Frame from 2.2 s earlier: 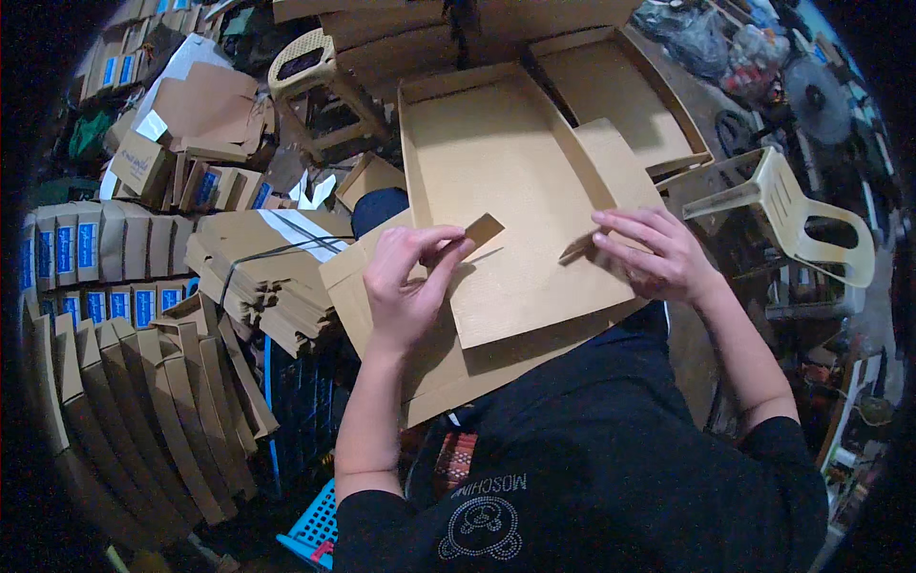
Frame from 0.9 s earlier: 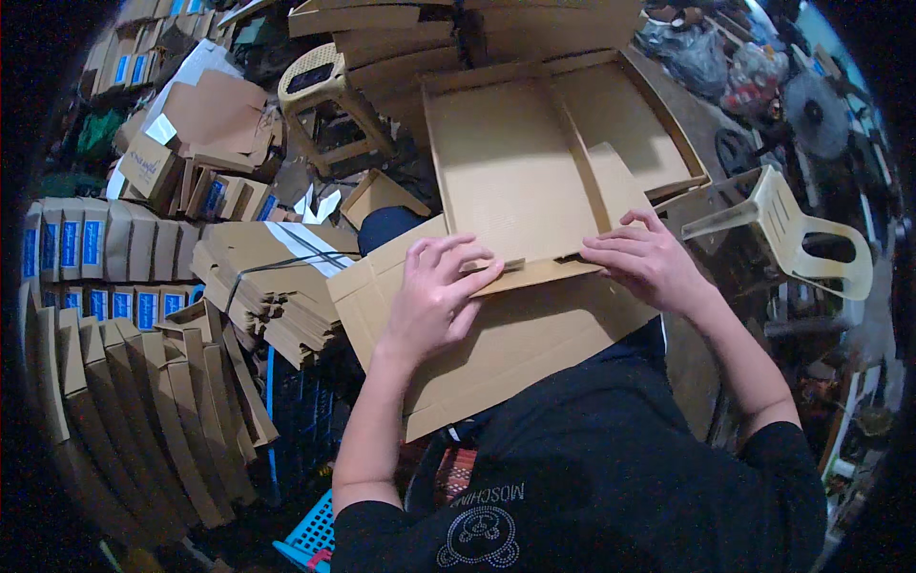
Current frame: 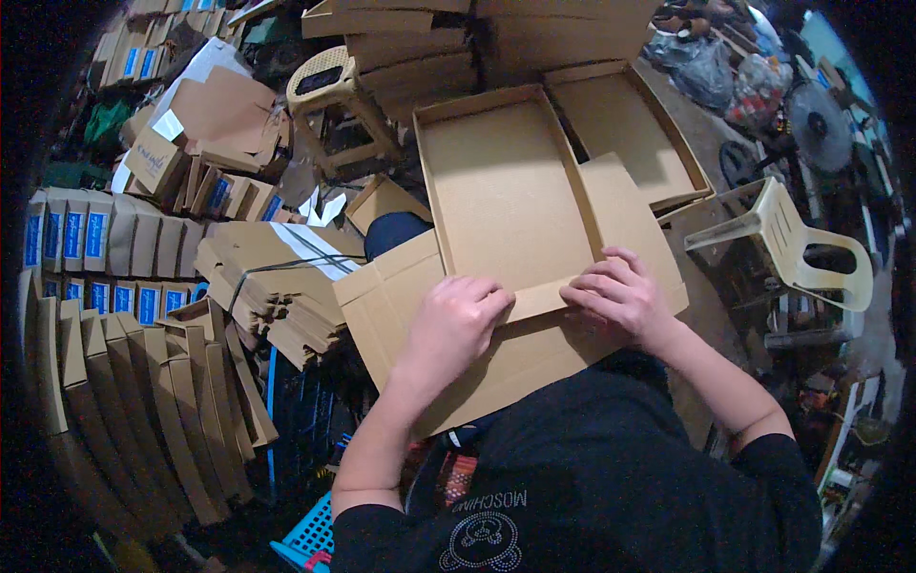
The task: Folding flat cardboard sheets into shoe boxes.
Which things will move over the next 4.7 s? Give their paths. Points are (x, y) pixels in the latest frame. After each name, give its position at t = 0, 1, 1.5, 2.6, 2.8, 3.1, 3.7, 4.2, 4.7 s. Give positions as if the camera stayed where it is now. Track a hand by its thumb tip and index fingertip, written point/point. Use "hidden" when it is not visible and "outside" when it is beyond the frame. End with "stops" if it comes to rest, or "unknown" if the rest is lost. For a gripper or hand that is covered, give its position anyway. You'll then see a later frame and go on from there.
folded brown cardboard box tray: (505, 198) (512, 200) (510, 203) (514, 195) (478, 203) (385, 215) hidden hidden hidden
creased brown cardboard box blank: (515, 341) (515, 341) (515, 341) (515, 341) (515, 341) (515, 341) (515, 341) (466, 323) (553, 283)
left hand: (507, 313)/(506, 302) (531, 314)/(499, 308) (536, 326)/(504, 317) (435, 225)/(410, 199) (422, 227)/(400, 199) (320, 216)/(310, 197) (342, 220)/(332, 206) (440, 271)/(416, 236) (429, 277)/(401, 236)
right hand: (581, 311)/(570, 291) (582, 296)/(590, 285) (588, 295)/(585, 286) (597, 295)/(597, 279) (580, 294)/(582, 260) (578, 292)/(575, 247) (573, 298)/(572, 264) (586, 304)/(584, 267) (536, 537)/(505, 524)

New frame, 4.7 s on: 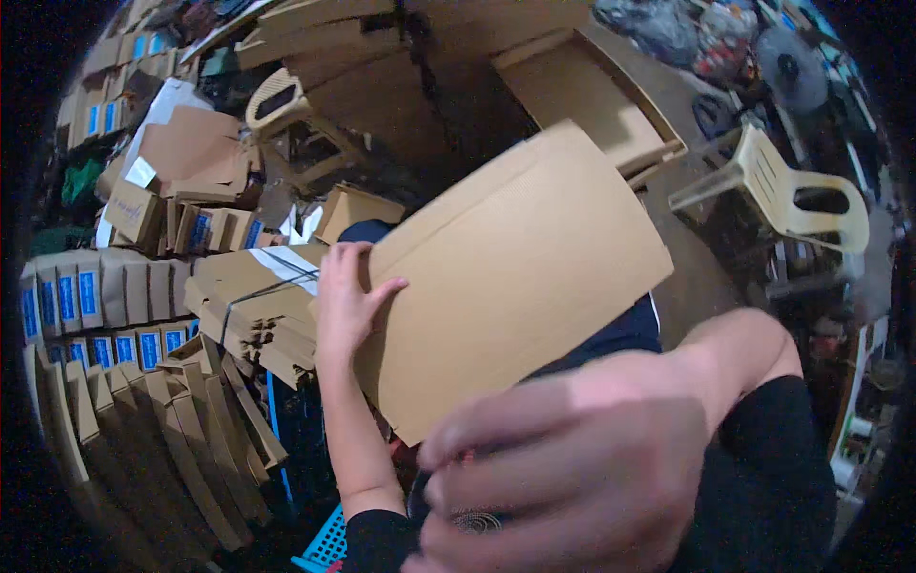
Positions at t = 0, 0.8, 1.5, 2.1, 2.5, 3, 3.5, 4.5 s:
creased brown cardboard box blank: (501, 279) (365, 244) (427, 288) (437, 290) (389, 281) (402, 278) (441, 219) (456, 249)
left hand: (402, 282)/(368, 246) (306, 253)/(299, 234) (325, 277)/(332, 234) (347, 324)/(343, 299) (299, 315)/(310, 287) (327, 280)/(302, 251) (446, 306)/(465, 283) (436, 300)/(441, 270)
right hand: (509, 540)/(463, 533) (578, 255)/(554, 224) (637, 244)/(630, 209) (645, 183)/(598, 184) (606, 166)/(600, 143) (591, 195)/(586, 168) (575, 242)/(551, 229) (587, 268)/(575, 226)

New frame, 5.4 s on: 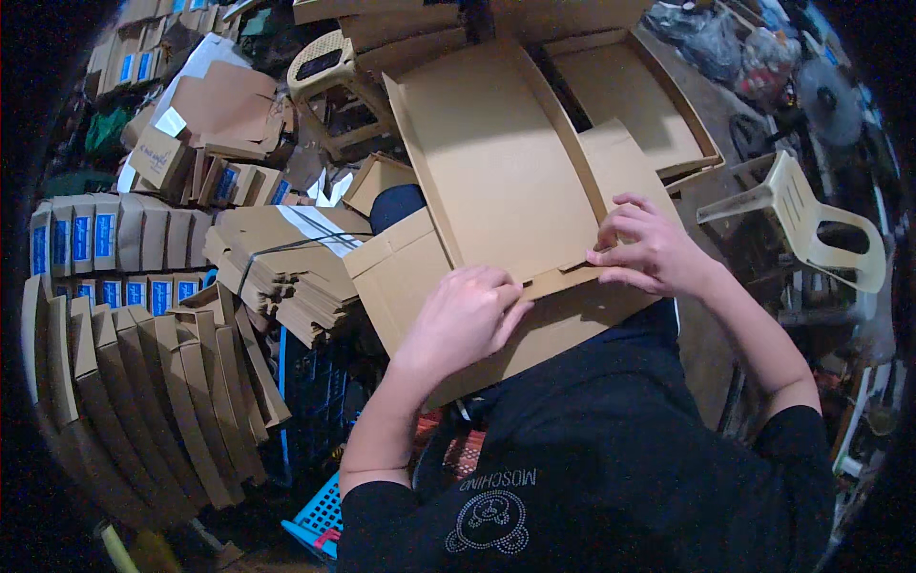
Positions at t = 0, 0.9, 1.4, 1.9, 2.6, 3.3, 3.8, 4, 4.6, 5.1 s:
creased brown cardboard box blank: (498, 172) (483, 165) (492, 161) (499, 164) (495, 166) (506, 167) (505, 167) (503, 169) (506, 173) (512, 211)
left hand: (526, 310)/(513, 293) (514, 269)/(512, 249) (522, 266)/(513, 265) (531, 270)/(524, 262) (545, 296)/(541, 284) (550, 288)/(527, 277) (549, 288)/(518, 283) (546, 290)/(509, 291) (561, 308)/(521, 291) (511, 301)/(483, 262)
right hand: (607, 277)/(594, 259) (572, 247)/(574, 226) (567, 252)/(572, 241) (574, 264)/(565, 251) (581, 273)/(571, 260) (594, 266)/(596, 255) (587, 270)/(599, 260) (587, 273)/(598, 261) (598, 277)/(576, 263) (646, 217)/(637, 204)

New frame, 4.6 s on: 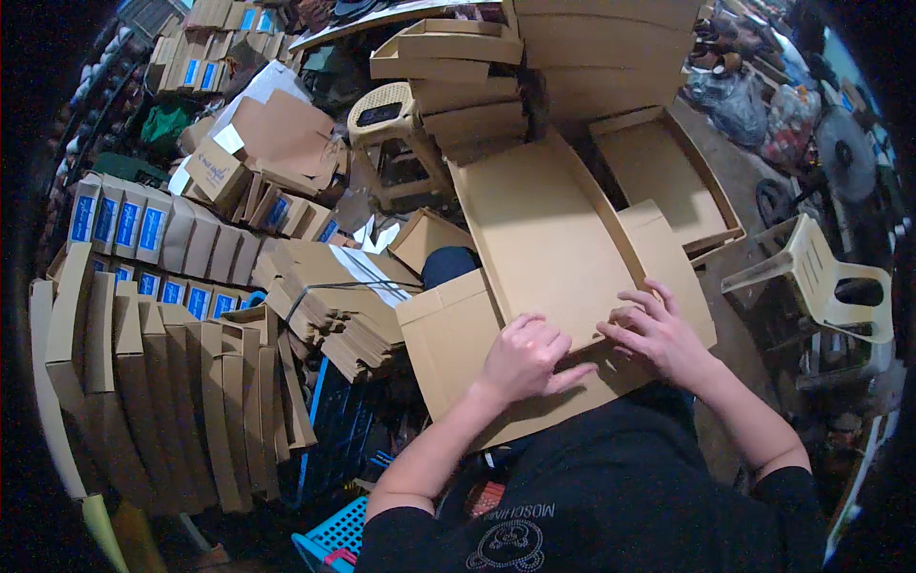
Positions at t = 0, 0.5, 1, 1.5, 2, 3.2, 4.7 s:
creased brown cardboard box blank: (551, 244) (555, 279) (534, 282) (555, 291) (544, 285) (558, 247) (555, 222)
left hand: (591, 369)/(556, 352) (546, 360)/(525, 323) (536, 360)/(530, 339) (462, 289)/(454, 254) (453, 314)/(459, 303) (515, 315)/(527, 302) (520, 331)/(537, 308)
right hand: (626, 343)/(608, 330) (672, 288)/(665, 277) (635, 325)/(620, 315) (613, 340)/(599, 323) (624, 353)/(618, 322) (644, 308)/(626, 295) (643, 309)/(626, 287)

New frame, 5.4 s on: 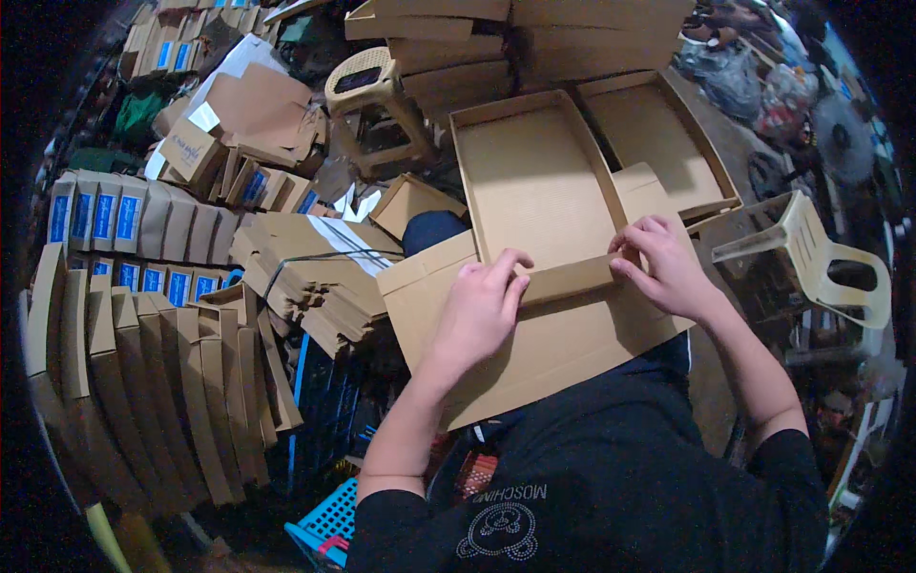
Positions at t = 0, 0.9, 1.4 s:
left hand: (527, 279)/(523, 264) (549, 283)/(535, 287) (560, 291)/(547, 278)
right hand: (616, 264)/(619, 255) (593, 280)/(597, 261) (591, 282)/(584, 256)

